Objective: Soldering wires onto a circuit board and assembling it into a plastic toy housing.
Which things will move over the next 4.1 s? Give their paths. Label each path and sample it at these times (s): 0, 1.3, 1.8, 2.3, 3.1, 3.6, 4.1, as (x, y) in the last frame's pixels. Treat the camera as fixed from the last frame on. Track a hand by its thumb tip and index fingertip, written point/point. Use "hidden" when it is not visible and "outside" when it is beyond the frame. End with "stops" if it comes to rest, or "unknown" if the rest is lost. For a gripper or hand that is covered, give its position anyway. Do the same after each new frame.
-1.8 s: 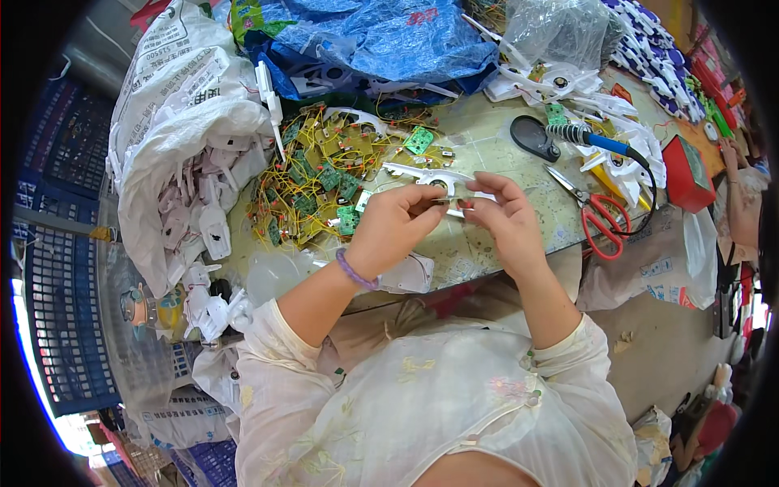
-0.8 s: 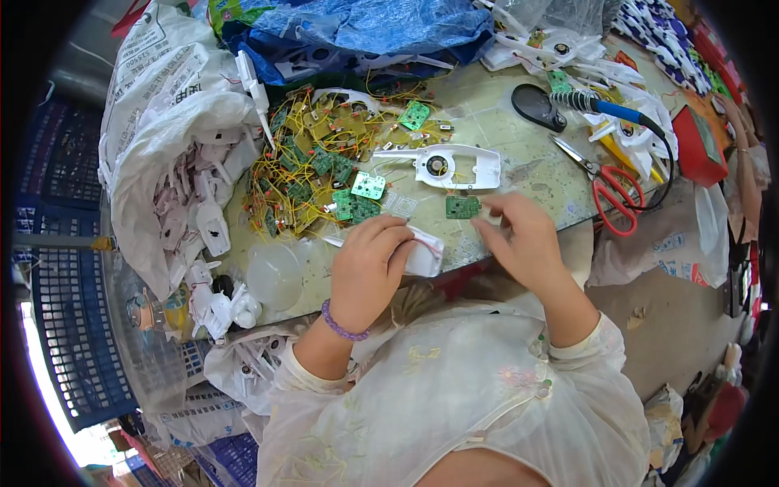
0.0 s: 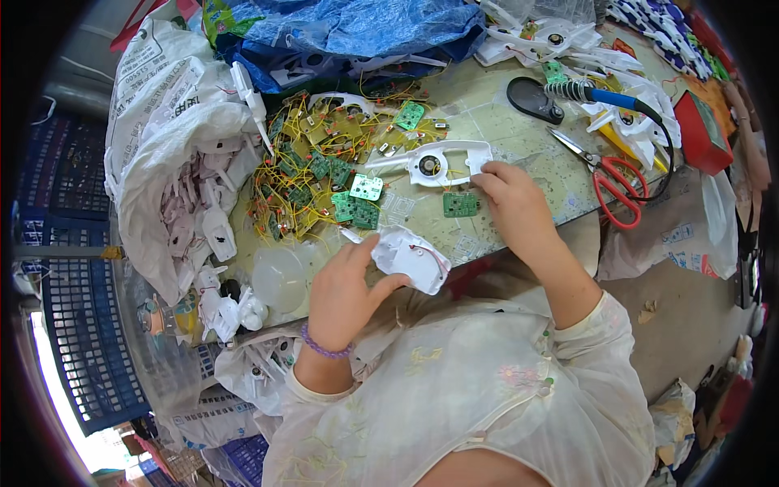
white back housing with wires: (408, 258) (434, 244) (435, 246) (438, 259) stops
left hand: (401, 277)/(376, 244) (445, 271)/(437, 231) (449, 249)/(460, 230) (446, 231)/(443, 224) (453, 230)/(449, 221) (450, 226)/(451, 221) (432, 218)/(430, 214)
right hand: (489, 192)/(480, 179) (472, 220)/(478, 210) (469, 259)/(474, 241) (471, 248)/(470, 223) (473, 230)/(478, 205) (470, 232)/(469, 222) (474, 262)/(467, 254)

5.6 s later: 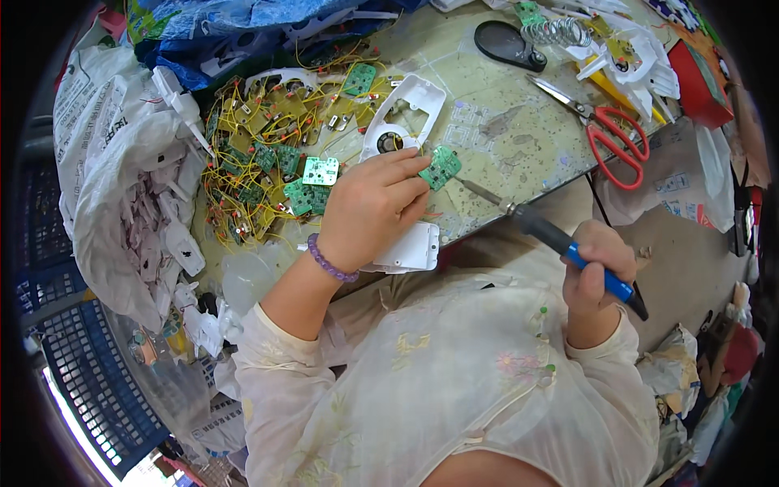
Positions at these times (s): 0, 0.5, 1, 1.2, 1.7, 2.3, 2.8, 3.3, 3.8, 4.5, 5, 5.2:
blue soldering iron: (554, 237) (525, 261) (522, 257) (522, 257) (517, 253) (515, 254) (510, 267) (535, 250) (552, 246) (542, 249) (535, 251) (530, 252)
right hand: (585, 269)/(583, 252) (541, 289)/(545, 275) (536, 287)/(542, 273) (535, 286)/(542, 272) (528, 285)/(536, 269) (526, 286)/(534, 271) (518, 299)/(526, 287) (549, 288)/(557, 273) (572, 286)/(575, 263) unknown

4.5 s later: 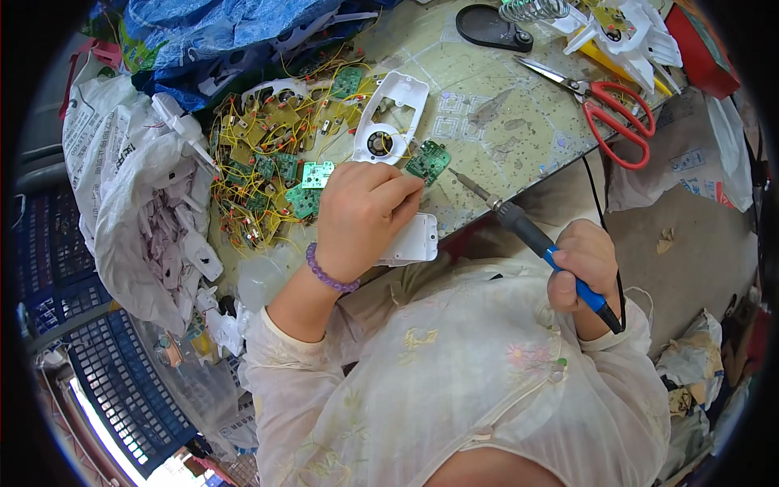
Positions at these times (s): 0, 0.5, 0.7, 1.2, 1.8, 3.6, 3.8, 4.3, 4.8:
blue soldering iron: (537, 238) (530, 240) (525, 241) (520, 239) (520, 238) (509, 251) (511, 252) (680, 162) (596, 7)

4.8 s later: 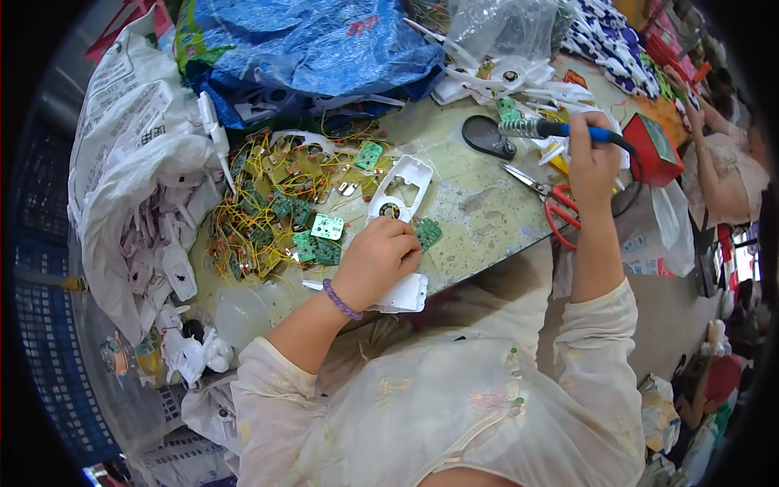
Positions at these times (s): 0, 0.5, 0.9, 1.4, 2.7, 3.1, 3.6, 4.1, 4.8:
green circuit board: (426, 233) (426, 233) (426, 233) (406, 251) (340, 281) (214, 410) hidden hidden hidden
white front housing with speaker: (397, 195) (389, 197) (413, 195) (425, 204) (335, 280) (221, 416) hidden hidden hidden
white back housing with wires: (400, 293) (400, 293) (400, 293) (400, 293) (318, 253) (228, 416) hidden hidden hidden
blue soldering iron: (570, 130) (551, 128) stops
blue woven plastic bag: (314, 55) (314, 55) (314, 55) (314, 55) (314, 55) (314, 55) (314, 55) (295, 13) outside
left hand: (415, 254)/(414, 247) (415, 254)/(412, 248) (400, 236)/(381, 244) (396, 258)/(387, 255) (351, 308)/(306, 257) (222, 406)/(225, 430) (190, 306)/(171, 288) (334, 63)/(325, 38) (456, 98)/(461, 84)
right hand: (572, 116)/(572, 126) (420, 178)/(391, 164) (446, 187)/(447, 176) (446, 196)/(438, 182) (423, 268)/(413, 261) (418, 270)/(409, 266) (407, 278)/(401, 272) (399, 280)/(399, 273) (394, 287)/(397, 282)

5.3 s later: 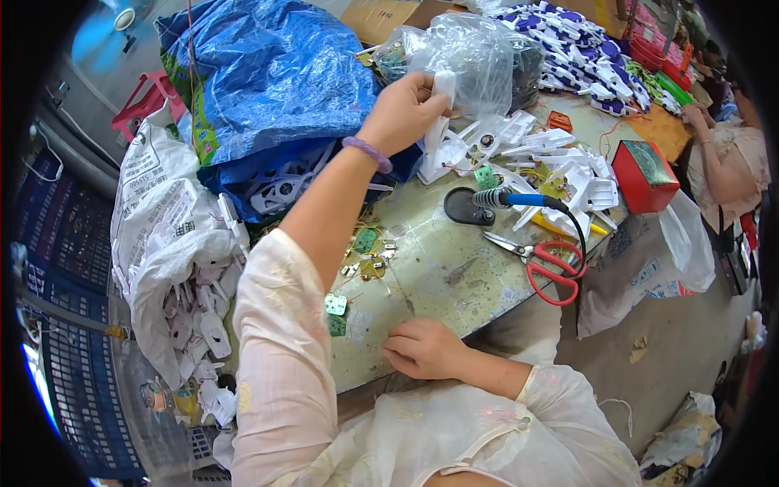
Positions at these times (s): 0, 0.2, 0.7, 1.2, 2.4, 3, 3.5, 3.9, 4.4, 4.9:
white front housing with speaker: (438, 112) (398, 158) (382, 248) (408, 294) (390, 284) stops
white back housing with wires: hidden hidden hidden hidden hidden hidden hidden (233, 342) (367, 362) (378, 356)
left hand: (446, 98)/(442, 96) (416, 128)/(414, 128) (384, 262)/(381, 256) (350, 278)/(358, 253) (372, 321)/(394, 303) (284, 327)/(277, 314) (225, 317)/(198, 303) (234, 354)/(201, 298) (361, 383)/(315, 323) (366, 371)/(332, 350)
right hand: (390, 353)/(390, 348) (390, 352)/(391, 345) (401, 337)/(396, 307) (415, 312)/(417, 267) (414, 329)/(424, 306) (445, 311)/(435, 302) (433, 309)/(418, 301) (430, 341)/(422, 330) (403, 369)/(393, 350) (402, 353)/(395, 341)

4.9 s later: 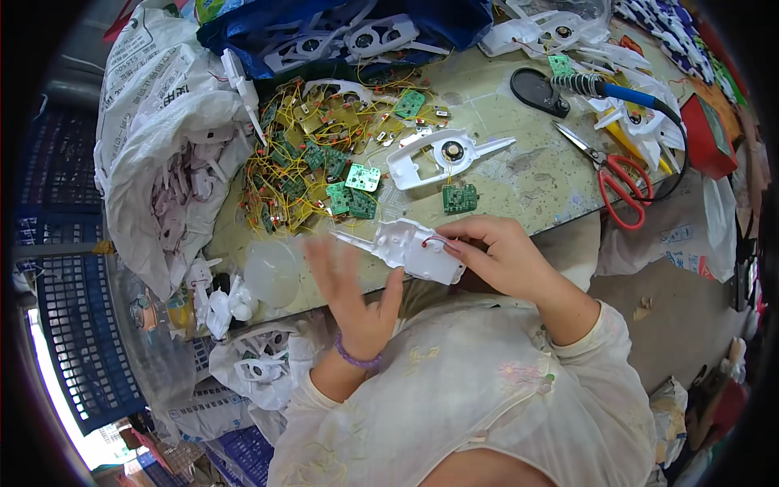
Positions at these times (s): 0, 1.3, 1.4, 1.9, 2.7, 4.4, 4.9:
blue soldering iron: (616, 91) (616, 91) (616, 91) (616, 91) (616, 93) (565, 217) (564, 219)
white back housing with wires: (416, 251) (434, 260) stops
left hand: (397, 270)/(361, 239) (439, 234)/(441, 224) (439, 232)/(440, 222) (435, 220)/(439, 209) (458, 216)/(458, 206) stops
right hand: (447, 249)/(438, 233) (588, 144)/(601, 135) (595, 143)/(609, 134) (474, 207)/(478, 185) (607, 96)/(619, 88) (601, 219)/(586, 206) (599, 223)/(584, 210)

